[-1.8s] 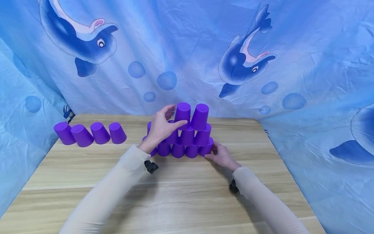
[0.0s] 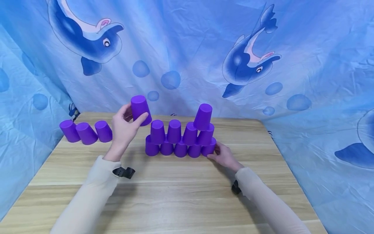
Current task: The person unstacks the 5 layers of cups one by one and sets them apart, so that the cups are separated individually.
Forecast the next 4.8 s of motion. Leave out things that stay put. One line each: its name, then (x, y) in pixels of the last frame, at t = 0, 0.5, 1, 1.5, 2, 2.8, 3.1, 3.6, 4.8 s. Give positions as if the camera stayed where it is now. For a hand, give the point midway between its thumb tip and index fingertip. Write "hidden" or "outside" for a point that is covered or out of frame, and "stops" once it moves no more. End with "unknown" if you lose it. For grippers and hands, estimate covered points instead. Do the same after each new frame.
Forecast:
purple plastic cup: (141, 110) (113, 116) (89, 128) (68, 139) (64, 146) (63, 147) stops
left hand: (136, 108) (109, 114) (86, 126) (63, 137) (59, 143) (55, 147) (54, 146) (47, 147) (163, 109)

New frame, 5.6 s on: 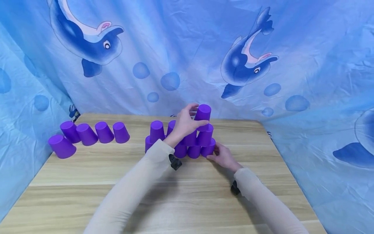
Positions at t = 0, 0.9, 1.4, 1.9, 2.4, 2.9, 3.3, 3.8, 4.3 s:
purple plastic cup: (203, 117) (198, 117) (178, 118) (159, 119) (136, 120) (122, 127) (111, 133) (98, 143) (88, 146)
left hand: (200, 112) (198, 113) (177, 114) (156, 116) (133, 117) (118, 124) (105, 131) (90, 139) (79, 144)

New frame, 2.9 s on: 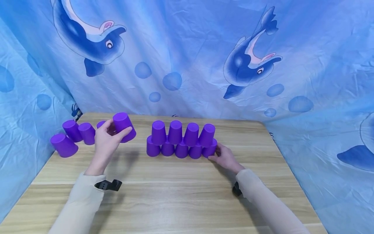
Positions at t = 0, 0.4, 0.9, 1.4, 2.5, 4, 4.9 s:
purple plastic cup: (124, 127) (113, 133) (101, 142) (90, 146) (83, 144) stops
left hand: (121, 124) (108, 130) (92, 139) (81, 143) (74, 143) (150, 128) (155, 130)

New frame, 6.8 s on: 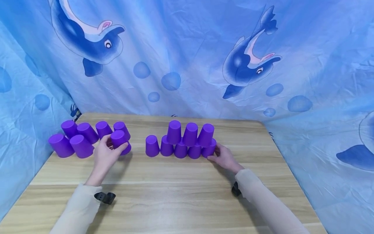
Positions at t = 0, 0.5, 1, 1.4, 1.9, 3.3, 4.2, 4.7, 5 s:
purple plastic cup: (121, 142) (107, 146) (101, 147) stops
purple plastic cup: (174, 132) (174, 132) (174, 132) (174, 132) (174, 132) (174, 132) (175, 132) (165, 131) (153, 130)
left hand: (115, 140) (98, 143) (94, 145) (92, 144) (89, 135) (166, 131) (172, 129) (162, 128) (150, 128)

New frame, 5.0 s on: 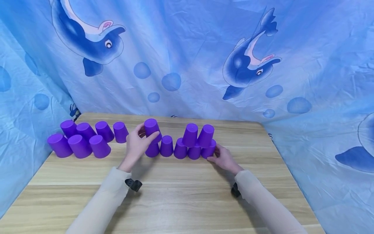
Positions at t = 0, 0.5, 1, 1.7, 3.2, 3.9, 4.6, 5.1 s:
purple plastic cup: (153, 131) (140, 132) (129, 136) (118, 145) stops
left hand: (150, 128) (136, 130) (124, 133) (111, 142) (138, 128) (173, 132) (188, 131) (187, 132)

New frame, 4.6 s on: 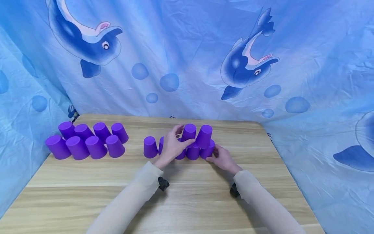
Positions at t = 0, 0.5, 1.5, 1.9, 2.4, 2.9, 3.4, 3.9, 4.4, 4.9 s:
purple plastic cup: (189, 135) (187, 135) (155, 137) (130, 139) (106, 153) (72, 161) (54, 163) (51, 163) (48, 164) (47, 158)
left hand: (186, 132) (185, 132) (152, 133) (124, 136) (99, 150) (65, 159) (43, 161) (38, 162) (35, 161) (46, 143)

